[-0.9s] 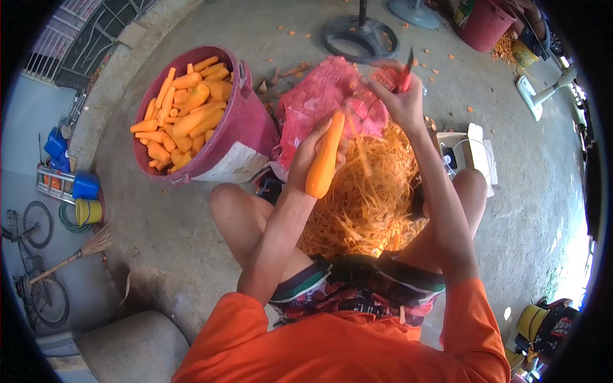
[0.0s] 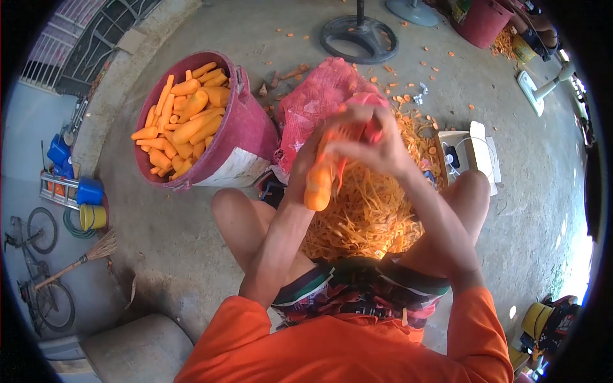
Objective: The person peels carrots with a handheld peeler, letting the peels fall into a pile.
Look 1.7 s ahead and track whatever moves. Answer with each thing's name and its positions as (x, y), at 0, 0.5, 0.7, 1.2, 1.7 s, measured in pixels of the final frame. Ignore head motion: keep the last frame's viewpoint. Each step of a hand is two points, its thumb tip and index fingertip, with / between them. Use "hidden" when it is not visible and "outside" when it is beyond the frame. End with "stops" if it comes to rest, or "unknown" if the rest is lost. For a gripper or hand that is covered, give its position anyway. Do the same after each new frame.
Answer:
peeled carrot: (322, 174) (349, 169) (324, 143) (322, 135) (323, 155)
red-handled knife: (373, 129) (410, 74) (390, 91) (350, 135) (381, 151)
orange-red peeler: (345, 137) (397, 81) hidden hidden hidden
left hand: (323, 132)/(337, 122) (351, 169)/(351, 156) (331, 148)/(320, 122) (331, 137)/(320, 121) (327, 160)/(317, 144)
right hand: (333, 140)/(337, 123) (383, 78)/(391, 77) (373, 97)/(382, 91) (341, 147)/(343, 134) (370, 136)/(377, 124)

